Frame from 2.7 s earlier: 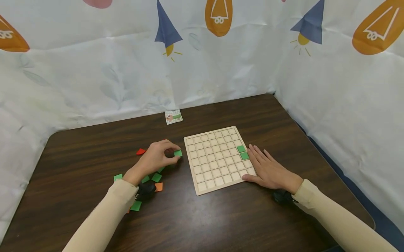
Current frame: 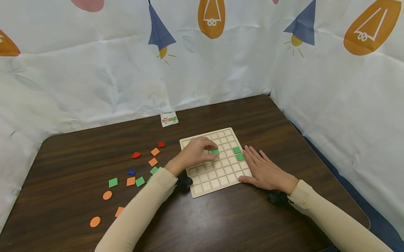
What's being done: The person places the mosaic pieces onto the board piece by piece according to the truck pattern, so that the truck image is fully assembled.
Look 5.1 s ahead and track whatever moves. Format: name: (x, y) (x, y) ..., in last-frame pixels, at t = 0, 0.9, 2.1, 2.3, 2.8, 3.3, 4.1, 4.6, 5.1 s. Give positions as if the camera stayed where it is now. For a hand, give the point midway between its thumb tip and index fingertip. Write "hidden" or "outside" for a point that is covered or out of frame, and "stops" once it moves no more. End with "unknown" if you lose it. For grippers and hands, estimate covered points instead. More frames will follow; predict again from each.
green square mosaic tile: (215, 152) (221, 153) (228, 151) stops
left hand: (211, 154) (218, 154) (225, 152) (225, 152) (227, 152) (226, 152) (213, 151) (198, 151) (184, 153)

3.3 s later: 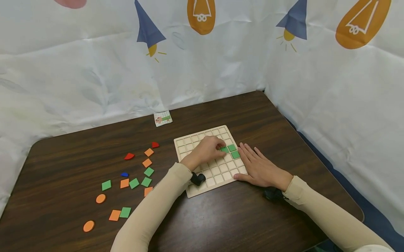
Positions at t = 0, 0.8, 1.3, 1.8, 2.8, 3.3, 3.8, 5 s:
left hand: (220, 151) (207, 150) (192, 150) (178, 153) (151, 166) (145, 171) stops

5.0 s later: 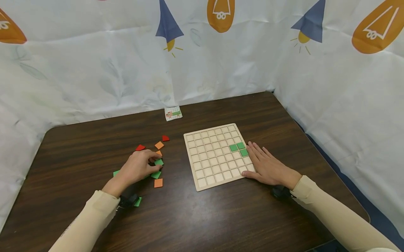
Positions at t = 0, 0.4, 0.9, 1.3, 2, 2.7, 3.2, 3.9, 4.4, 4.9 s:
green square mosaic tile: (159, 162) (160, 161) (163, 161) (165, 157) (176, 155) (185, 153) (194, 152) (211, 153) (216, 152) (222, 152)
left hand: (153, 163) (154, 162) (157, 162) (160, 159) (171, 156) (181, 154) (191, 153) (208, 154) (214, 153) (219, 152)

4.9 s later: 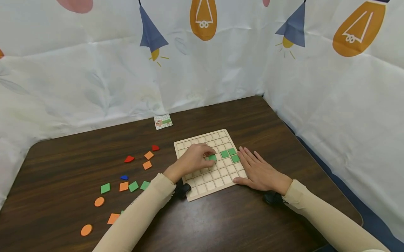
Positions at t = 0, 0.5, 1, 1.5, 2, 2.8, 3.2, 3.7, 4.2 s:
green square mosaic tile: (212, 158) (222, 159) (226, 160) stops
left hand: (209, 159) (219, 160) (224, 161) (225, 161) (226, 161) (221, 160) (212, 160) (201, 159) (190, 160)

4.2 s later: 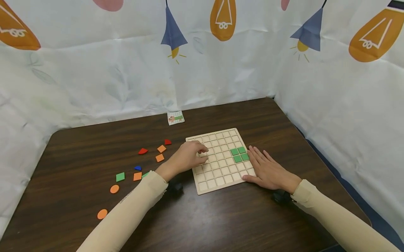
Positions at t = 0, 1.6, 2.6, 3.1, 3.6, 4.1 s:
green square mosaic tile: (158, 177) (158, 177) (156, 176) (158, 176) (160, 173) (164, 172)
left hand: (202, 156) (159, 169) (151, 178) (152, 178) (154, 176) (158, 174)

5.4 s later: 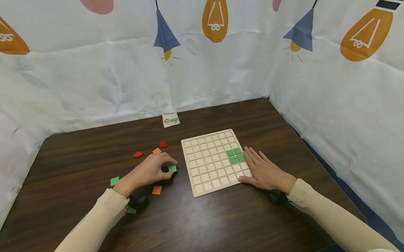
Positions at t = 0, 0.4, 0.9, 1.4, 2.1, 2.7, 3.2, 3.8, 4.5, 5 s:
green square mosaic tile: (172, 168) (178, 165) (185, 162) (193, 158) (207, 156) (216, 153) (223, 153) stops
left hand: (168, 170) (173, 167) (181, 163) (189, 160) (203, 158) (213, 154) (219, 154) (220, 154) (220, 154) (214, 152)

